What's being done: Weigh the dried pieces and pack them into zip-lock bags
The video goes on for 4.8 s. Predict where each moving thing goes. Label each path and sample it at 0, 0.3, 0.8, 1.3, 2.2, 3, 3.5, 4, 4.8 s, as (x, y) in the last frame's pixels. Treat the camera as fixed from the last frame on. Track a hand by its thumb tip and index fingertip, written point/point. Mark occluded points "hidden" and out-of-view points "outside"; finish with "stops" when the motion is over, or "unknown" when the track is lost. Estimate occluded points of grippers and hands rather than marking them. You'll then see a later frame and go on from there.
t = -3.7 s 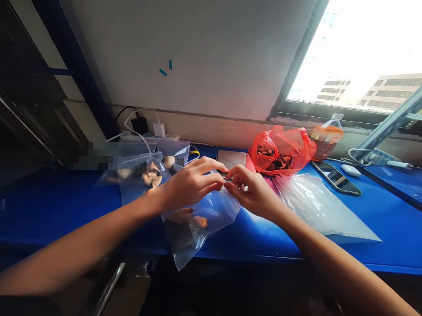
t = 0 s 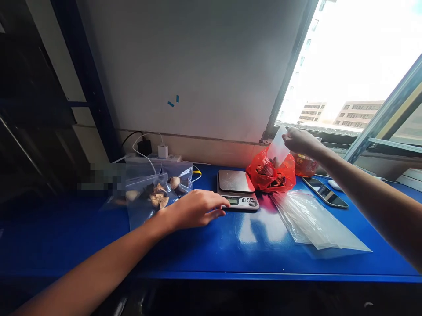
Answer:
clear zip-lock bag: (277, 151) (275, 148) (234, 159) (207, 175) (211, 194) (225, 209) (226, 231) (226, 258) (206, 225)
left hand: (223, 213)/(229, 209) (222, 216)/(229, 213) (206, 166)/(212, 161) (192, 160)/(190, 162) (200, 169)/(201, 172) (210, 177)/(211, 186) (213, 187)/(210, 202) (223, 204)/(216, 216) (195, 178)/(182, 191)
right hand: (281, 140)/(286, 141) (285, 139)/(284, 135) (256, 169)/(263, 169) (217, 198)/(228, 188) (228, 185)/(233, 189) (236, 179)/(237, 186) (231, 187)/(231, 178) (228, 206)/(219, 194) (234, 192)/(228, 171)

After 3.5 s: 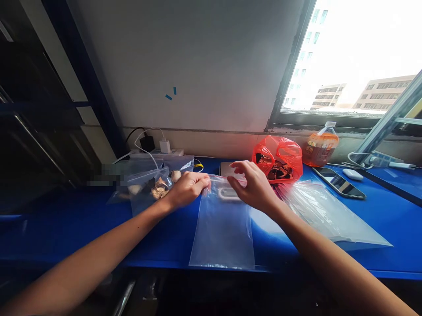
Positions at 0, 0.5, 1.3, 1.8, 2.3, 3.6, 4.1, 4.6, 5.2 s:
clear zip-lock bag: (223, 224) (224, 250) (199, 218) (203, 202) (227, 227) (235, 232) (256, 217) (290, 217) (336, 217)
clear zip-lock bag: (150, 190) (150, 190) (150, 190) (150, 190) (150, 190) (150, 190) (150, 190) (154, 202) (185, 205)
bunch of brown dried pieces: (160, 189) (160, 189) (160, 189) (160, 189) (160, 189) (160, 189) (160, 189) (160, 196) (187, 199)
left hand: (211, 179)/(208, 195) (221, 197)/(215, 209) (189, 171)/(176, 184) (184, 166)/(182, 180) (210, 191)/(210, 194) (213, 196)/(210, 203) (208, 190)/(211, 189) (156, 177)/(155, 175) (201, 168)/(203, 170)
right hand: (229, 179)/(230, 170) (226, 198)/(217, 187) (231, 184)/(225, 162) (223, 175)/(221, 174) (221, 188)/(219, 189) (234, 185)/(235, 186) (253, 170)/(254, 165) unknown

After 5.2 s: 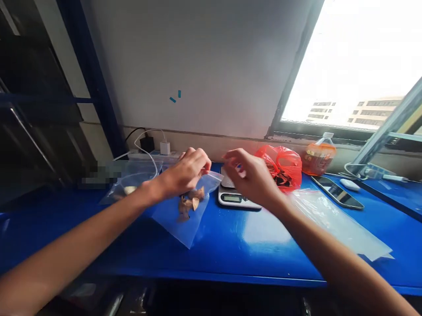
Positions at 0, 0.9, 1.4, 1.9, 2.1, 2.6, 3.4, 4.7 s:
clear zip-lock bag: (187, 209) (196, 239) (195, 239) (199, 245) (206, 271) (224, 268) (227, 240) (291, 177)
bunch of brown dried pieces: (190, 203) (202, 234) (201, 237) (205, 244) (216, 274) (239, 283) (244, 254) hidden
left hand: (204, 171)/(205, 174) (223, 200)/(221, 203) (219, 196)/(217, 199) (218, 200)/(216, 199) (216, 219)/(212, 213) (213, 227)/(208, 225) (206, 198)/(193, 197) (257, 168)/(266, 149)
right hand: (232, 169)/(228, 164) (225, 203)/(226, 193) (225, 197)/(228, 197) (220, 209)/(232, 206) (222, 220)/(232, 214) (225, 225)/(236, 216) (239, 173)/(243, 178) (313, 192)/(308, 180)

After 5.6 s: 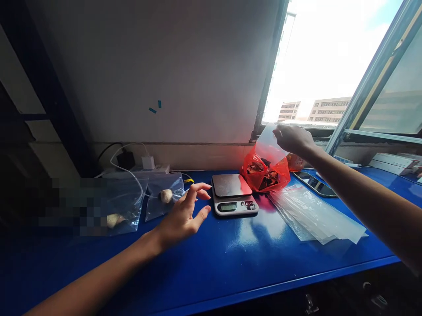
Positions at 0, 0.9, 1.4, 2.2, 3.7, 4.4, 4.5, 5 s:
clear zip-lock bag: (270, 149) (237, 148) (173, 231) (213, 179) (219, 231) (245, 242) (244, 241) (238, 248)
left hand: (207, 210)/(208, 192) (226, 229)/(232, 215) (240, 259)/(231, 252) (193, 184)/(191, 187) (187, 204)/(182, 210) (209, 216)/(203, 220) (209, 215)/(204, 218) (203, 218)/(200, 222)
right hand: (275, 134)/(276, 136) (266, 147)/(259, 140) (220, 215)/(211, 214) (239, 171)/(238, 171) (233, 189)/(227, 186) (215, 215)/(203, 211) (216, 215)/(202, 208) (215, 215)/(199, 205)

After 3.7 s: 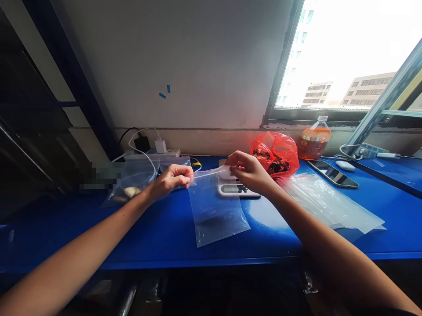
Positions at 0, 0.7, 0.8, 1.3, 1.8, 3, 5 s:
clear zip-lock bag: (217, 206) (240, 218) (240, 217) (232, 222) (231, 226) (212, 209) hidden
left hand: (189, 181)/(185, 186) (209, 193)/(203, 196) (208, 193)/(205, 195) (203, 194)/(201, 198) (201, 193)/(199, 199) (196, 184)/(191, 194) (127, 157)/(131, 152)
right hand: (233, 170)/(228, 167) (214, 192)/(203, 188) (215, 192)/(202, 186) (213, 192)/(199, 182) (217, 192)/(204, 181) (226, 179)/(219, 172) (261, 147)/(264, 139)

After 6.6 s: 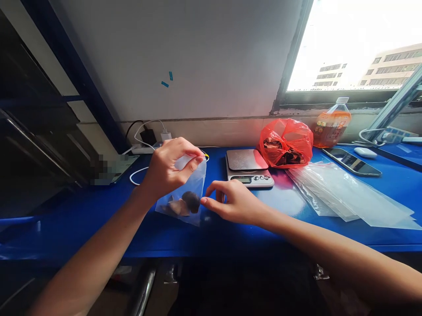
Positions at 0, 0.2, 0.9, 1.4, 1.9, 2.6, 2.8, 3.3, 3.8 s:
clear zip-lock bag with dried pieces: (183, 193) (195, 184) (199, 168) (205, 188) (215, 207) (239, 239) (236, 235) (245, 233) (242, 230)
left hand: (202, 158)/(203, 159) (206, 146)/(206, 146) (191, 127)/(189, 129) (186, 165)/(185, 174) (208, 172)/(201, 181) (223, 187)/(213, 194) (216, 181)/(209, 188) (218, 183)/(216, 193) (217, 175)/(205, 195)
right hand: (202, 202)/(206, 202) (201, 199)/(209, 204) (221, 174)/(223, 190) (228, 173)/(238, 184) (229, 173)/(226, 158) (227, 196)/(210, 197) (227, 196)/(214, 201) (230, 187)/(217, 184) (230, 181)/(223, 167)

